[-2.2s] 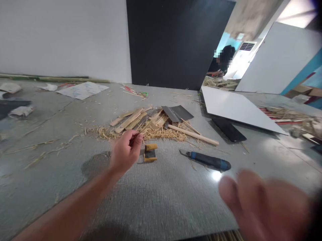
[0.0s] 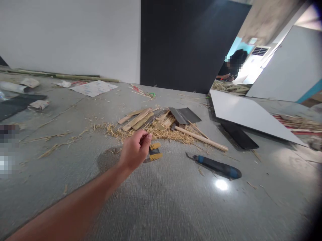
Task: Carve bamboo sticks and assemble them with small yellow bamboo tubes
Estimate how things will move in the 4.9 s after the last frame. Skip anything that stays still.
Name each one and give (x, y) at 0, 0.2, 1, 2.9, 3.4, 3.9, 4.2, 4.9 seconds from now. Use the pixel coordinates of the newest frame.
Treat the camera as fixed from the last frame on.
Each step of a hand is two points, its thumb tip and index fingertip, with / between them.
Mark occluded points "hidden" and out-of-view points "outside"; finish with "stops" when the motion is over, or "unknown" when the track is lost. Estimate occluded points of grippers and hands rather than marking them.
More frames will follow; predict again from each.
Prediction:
thin bamboo stick: (147, 135) (147, 134) (145, 134) (141, 162) (125, 166) (99, 177) (130, 199) (154, 212)
left hand: (151, 136)/(149, 141) (150, 135)/(149, 141) (147, 134)/(151, 139) (140, 170)/(145, 172) (123, 176)/(129, 175) (99, 189)/(106, 182) (137, 205)/(136, 210) (152, 234)/(146, 240)

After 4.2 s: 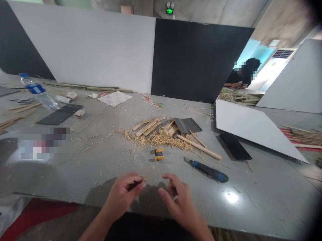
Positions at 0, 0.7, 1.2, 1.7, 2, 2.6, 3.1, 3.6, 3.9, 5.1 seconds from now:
blue and black utility knife: (207, 171) (207, 171) (207, 171) (207, 171) (207, 171) (207, 171) (207, 171) (207, 171) (207, 171) (175, 154)
thin bamboo stick: (141, 181) (155, 191) (158, 154) (168, 143) (167, 146) (166, 148) (168, 150) (169, 149) (162, 140) (166, 142)
left hand: (145, 185)/(144, 188) (153, 203)/(149, 206) (146, 160)/(147, 160) (162, 142)/(162, 143) (163, 147)/(165, 146) (160, 146)/(163, 146) (162, 149)/(167, 148) (165, 151)/(167, 151) (160, 143)/(159, 149) (164, 149)/(167, 143)
right hand: (162, 190)/(162, 181) (162, 179)/(150, 193) (177, 150)/(173, 151) (178, 146)/(176, 145) (174, 148)/(172, 148) (173, 150)/(171, 150) (172, 150)/(169, 151) (179, 147)/(176, 141) (194, 157)/(196, 154) (173, 157)/(172, 149)

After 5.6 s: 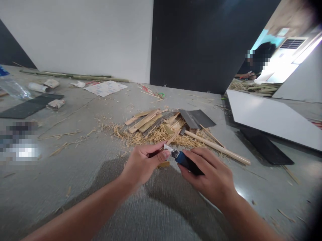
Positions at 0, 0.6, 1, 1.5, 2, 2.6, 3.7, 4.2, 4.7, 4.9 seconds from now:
blue and black utility knife: (188, 163) (185, 163) (184, 161) (182, 159) (182, 160) (183, 161) (183, 161) (184, 161) (192, 153) (192, 153)
thin bamboo stick: (170, 141) (168, 140) (168, 138) (166, 138) (167, 139) (168, 139) (167, 140) (164, 141) (161, 140) (158, 139)
left hand: (169, 152)/(169, 143) (167, 151)/(166, 141) (166, 149)/(164, 139) (166, 145)/(163, 150) (167, 147)/(159, 160) (167, 147)/(165, 155) (168, 147)/(159, 160) (167, 145)/(156, 160) (163, 142)/(167, 143) (159, 139)/(163, 149)
right hand: (183, 164)/(183, 154) (180, 164)/(182, 153) (179, 162)/(181, 151) (177, 159)/(181, 150) (178, 160)/(179, 150) (178, 160)/(179, 150) (178, 161)/(181, 151) (180, 159)/(183, 150) (186, 151)/(192, 143) (186, 151)/(192, 143)

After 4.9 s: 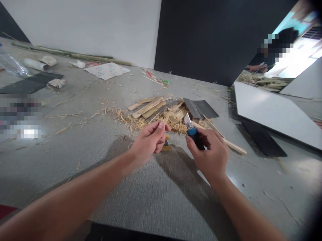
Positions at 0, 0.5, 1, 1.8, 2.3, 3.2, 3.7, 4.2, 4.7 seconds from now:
blue and black utility knife: (196, 138) (192, 141) (186, 146) (187, 146) (186, 148) (187, 147) (187, 147) (189, 146) (194, 142)
thin bamboo stick: (163, 123) (163, 124) (170, 126) (170, 128) (170, 129) (170, 129) (170, 130) (168, 130) (157, 131)
left hand: (164, 123)/(168, 133) (164, 125)/(168, 131) (171, 134)/(176, 132) (174, 136)/(170, 144) (173, 138)/(177, 139) (174, 137)/(164, 147) (173, 139)/(167, 147) (173, 134)/(162, 148) (161, 125)/(167, 127)
right hand: (189, 137)/(195, 130) (184, 141)/(190, 132) (181, 146)/(180, 136) (182, 147)/(182, 135) (181, 150)/(180, 137) (182, 148)/(183, 137) (181, 149)/(183, 138) (184, 146)/(185, 136) (187, 141)/(191, 132)

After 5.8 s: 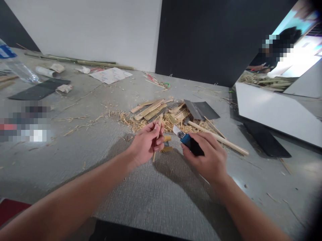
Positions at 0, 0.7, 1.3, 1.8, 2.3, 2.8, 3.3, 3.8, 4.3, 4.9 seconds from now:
blue and black utility knife: (193, 145) (193, 146) hidden hidden hidden outside (269, 161) (229, 164) (237, 167) (237, 167)
thin bamboo stick: (158, 135) (159, 133) (154, 133) (111, 114) (181, 226) (251, 212) (237, 153) (242, 159) stops
left hand: (163, 126)/(163, 130) (163, 125)/(166, 132) (157, 123)/(157, 118) (113, 99)/(112, 103) (179, 214)/(172, 209) (181, 185)/(182, 182) (180, 211)/(185, 208) (182, 213)/(189, 211) (181, 208)/(187, 207) (190, 143)/(192, 134)
right hand: (186, 145)/(187, 135) (185, 145)/(186, 135) (237, 192)/(251, 180) outside outside/(233, 237) (251, 194)/(254, 185) (247, 159)/(250, 156) (207, 163)/(208, 150) (219, 121)/(219, 125) (217, 127)/(215, 126)

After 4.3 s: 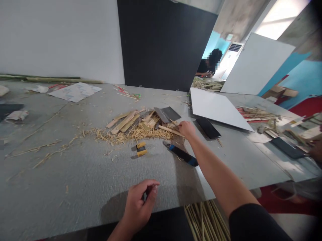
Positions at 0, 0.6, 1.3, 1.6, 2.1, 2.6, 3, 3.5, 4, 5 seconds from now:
blue and black utility knife: (182, 154) (182, 154) (182, 154) (182, 154) (182, 154) (182, 154) (182, 154) (182, 154) (182, 154) (171, 140)
thin bamboo stick: (176, 124) (169, 131) (166, 137) (161, 135) (161, 136) (152, 140) (151, 141) (151, 140) (151, 142) (139, 128)
left hand: (156, 189)/(161, 187) (157, 144)/(158, 137) (146, 140)/(149, 139) (143, 137)/(144, 136) (144, 137)/(144, 136) (142, 134)/(143, 134) (152, 145)/(155, 144) (154, 146)/(154, 148) (154, 147)/(152, 152) (142, 136)/(142, 126)
right hand: (179, 122)/(180, 125) (171, 129)/(171, 129) (165, 137)/(163, 136) (167, 135)/(166, 134) (165, 138)/(166, 134) (156, 146)/(155, 147) (149, 155)/(150, 155) (150, 154)/(148, 156) (152, 153)/(146, 159) (175, 145)/(171, 138)

